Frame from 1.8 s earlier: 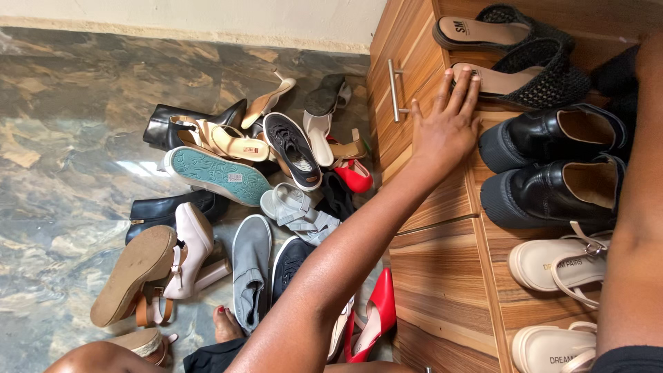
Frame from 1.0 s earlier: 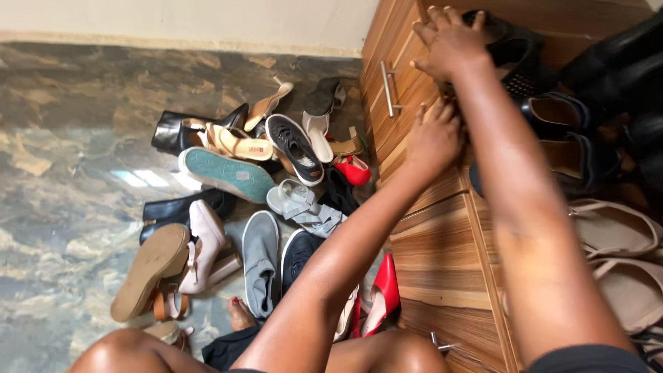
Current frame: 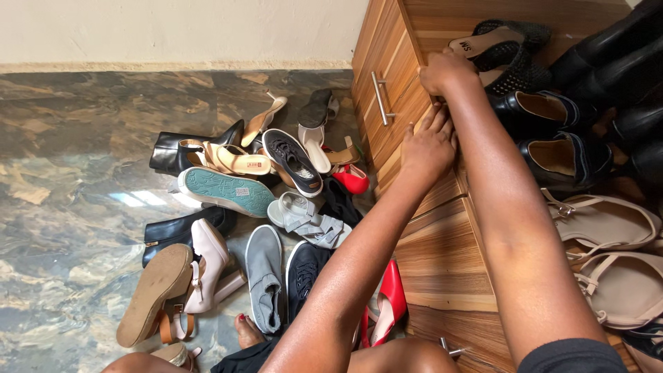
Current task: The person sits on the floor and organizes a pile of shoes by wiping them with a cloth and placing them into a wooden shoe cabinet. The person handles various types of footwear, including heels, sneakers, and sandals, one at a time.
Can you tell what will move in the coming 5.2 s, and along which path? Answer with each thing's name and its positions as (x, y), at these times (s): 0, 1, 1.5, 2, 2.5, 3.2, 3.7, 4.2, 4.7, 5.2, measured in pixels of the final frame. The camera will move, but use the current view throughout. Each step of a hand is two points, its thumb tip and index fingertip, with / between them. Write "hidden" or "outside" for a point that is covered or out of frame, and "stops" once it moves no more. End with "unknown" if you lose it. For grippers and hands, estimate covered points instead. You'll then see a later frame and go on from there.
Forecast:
black woven mule: (499, 39) (493, 32) (498, 33) (496, 40) (474, 52) (474, 52) (474, 52) hidden hidden hidden
black cloth: (241, 361) (241, 361) (241, 361) (241, 361) (241, 361) (241, 361) (241, 361) (250, 372) (284, 365) outside
left hand: (454, 133)/(451, 109) (454, 133)/(450, 109) (456, 134)/(452, 109) (457, 136)/(453, 110) (457, 148)/(451, 120) (453, 151)/(448, 124) (261, 300)/(245, 287) (261, 353)/(256, 338) (255, 371)/(249, 351) outside/(286, 369)
right hand: (421, 70)/(437, 56) (452, 53)/(449, 36) (463, 60)/(455, 36) (472, 64)/(450, 31) (428, 58)/(421, 24) (407, 31)/(388, 18) (289, 270)/(287, 263) outside/(278, 337) (313, 301)/(324, 316) outside/(262, 352)

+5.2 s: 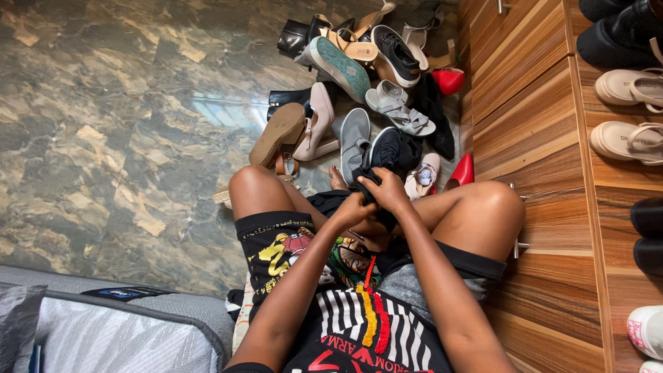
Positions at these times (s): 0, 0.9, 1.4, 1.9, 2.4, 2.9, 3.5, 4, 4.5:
black cloth: (365, 197) (374, 200) (371, 201) (363, 202) (365, 199) (355, 190) (372, 189) (342, 200) (342, 200)
pale pink high heel with strap: (318, 122) (318, 122) (318, 122) (318, 122) (318, 122) (329, 105) (364, 115) (415, 157) (399, 179)
left hand: (379, 206)/(376, 205) (358, 185)/(359, 185) (357, 195)/(360, 197) (348, 200)/(350, 202) (356, 183)/(358, 185) (327, 149)/(307, 129) (351, 156)/(351, 149) (409, 194)/(409, 182) (364, 183)/(378, 189)
right hand: (361, 179)/(370, 174) (382, 173)/(389, 179) (376, 180)/(385, 184) (372, 186)/(381, 187) (366, 184)/(375, 186) (362, 182)/(369, 182) (381, 160)/(382, 160) (407, 167)/(399, 166) (405, 177)/(394, 172)

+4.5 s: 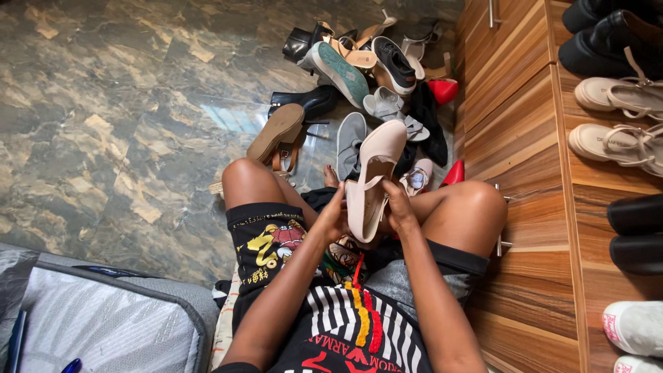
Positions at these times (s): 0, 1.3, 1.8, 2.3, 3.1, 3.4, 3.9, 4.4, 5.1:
black cloth: (319, 200) (383, 184) (385, 175) (395, 152) (426, 158) (410, 157) (384, 198) (391, 203) (387, 193)
pale pink high heel with strap: (374, 178) (328, 182) (338, 190) (367, 186) (377, 187) (376, 182) (366, 175) (385, 166) (335, 168)
left hand: (344, 184)/(359, 191) (312, 194)/(323, 196) (321, 199)/(325, 199) (348, 188)/(342, 182) (353, 192)/(354, 191) (359, 194)/(370, 198) (342, 182)/(350, 183) (362, 174)/(357, 161) (329, 178)/(348, 174)
right hand: (383, 179)/(373, 174) (418, 173)/(415, 169) (422, 146)/(411, 145) (394, 155)/(396, 132) (442, 121)/(441, 120) (415, 147)/(406, 146) (383, 182)/(377, 177) (395, 173)/(398, 168) (395, 166)/(402, 172)

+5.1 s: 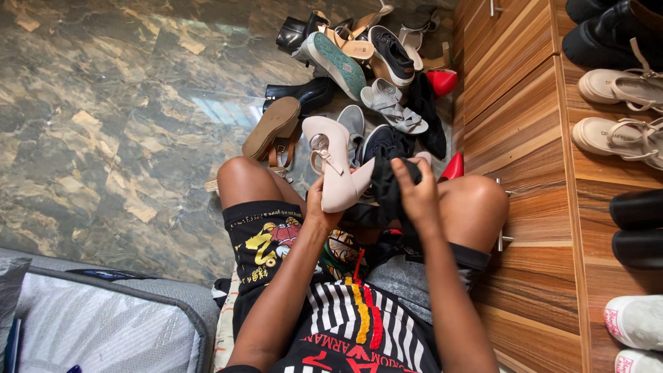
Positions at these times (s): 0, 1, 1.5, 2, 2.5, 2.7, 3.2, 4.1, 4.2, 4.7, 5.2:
black cloth: (387, 189) (348, 223) (359, 211) (387, 165) (404, 167) (400, 166) (412, 155) (413, 162) (414, 162) (384, 154) (397, 157)
pale pink high heel with strap: (334, 164) (324, 156) (331, 134) (333, 136) (364, 162) (363, 168) (363, 172) (372, 171) (366, 169) (364, 189) (369, 191)
left hand: (328, 174)/(348, 169) (327, 166)/(336, 163) (339, 146)/(344, 143) (342, 151)/(349, 147) (358, 172)/(368, 170) (348, 171)/(372, 169) (361, 185)/(364, 173) (353, 180)/(366, 182) (343, 180)/(350, 179) (350, 191)/(322, 163) (355, 188)/(319, 160)
right hand: (395, 161)/(402, 166) (367, 185)/(351, 183) (385, 171)/(357, 170) (385, 170)/(392, 160) (410, 163)/(406, 153) (406, 166)/(397, 174) (414, 145)/(423, 136) (395, 159)/(403, 147) (421, 149)/(422, 137) (373, 160)/(376, 149) (402, 146)/(403, 142)

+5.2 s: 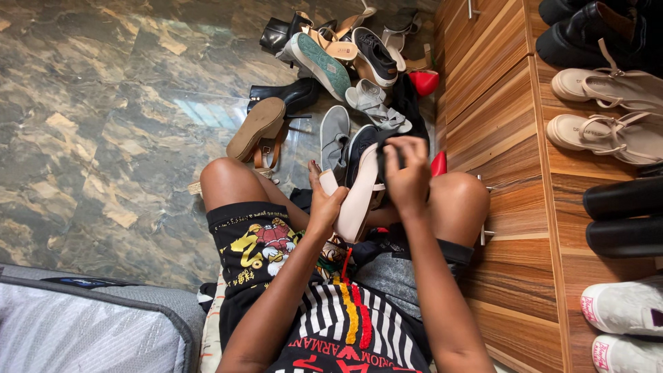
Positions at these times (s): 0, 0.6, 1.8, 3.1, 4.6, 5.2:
black cloth: (385, 157) (356, 167) (408, 164) (382, 176) (348, 190) (357, 211)
pale pink high heel with strap: (358, 192) (352, 187) (371, 175) (350, 150) (314, 141) (339, 146)
left hand: (344, 189)/(309, 161) (338, 183)/(314, 166) (353, 185)/(373, 187) (334, 168)/(325, 164) (309, 164)/(320, 161) (322, 165)/(329, 159)
right hand: (391, 147)/(391, 143) (358, 164)/(358, 153) (415, 150)/(403, 141) (394, 163)/(394, 157) (329, 200)/(341, 192) (347, 178)/(350, 170)

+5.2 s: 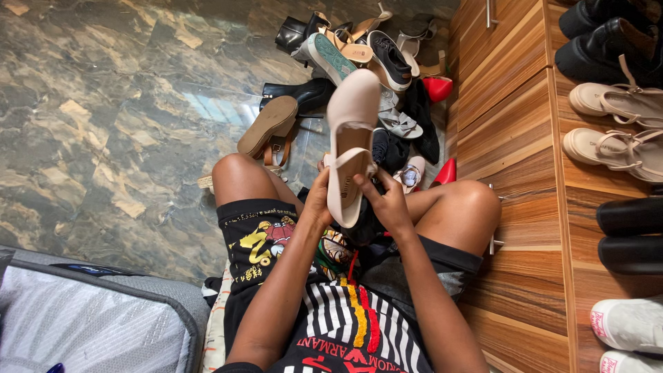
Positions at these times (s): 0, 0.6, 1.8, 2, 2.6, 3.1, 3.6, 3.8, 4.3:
pale pink high heel with strap: (350, 147) (350, 152) (355, 153) (357, 153) (363, 156) (360, 157) (364, 161) stops
left hand: (332, 165)/(339, 160) (349, 171)/(352, 164) (362, 177)/(350, 162) (364, 178)/(342, 155) (370, 185)/(352, 158) (352, 178)/(354, 165) (346, 175)/(355, 174) stops
right hand: (360, 179)/(361, 171) (356, 179)/(372, 174) (369, 180)/(373, 173) (369, 180)/(373, 173) (384, 181)/(381, 176) (370, 182)/(372, 176) (379, 171)/(379, 171) (376, 177)/(379, 173) (371, 180)/(375, 175)

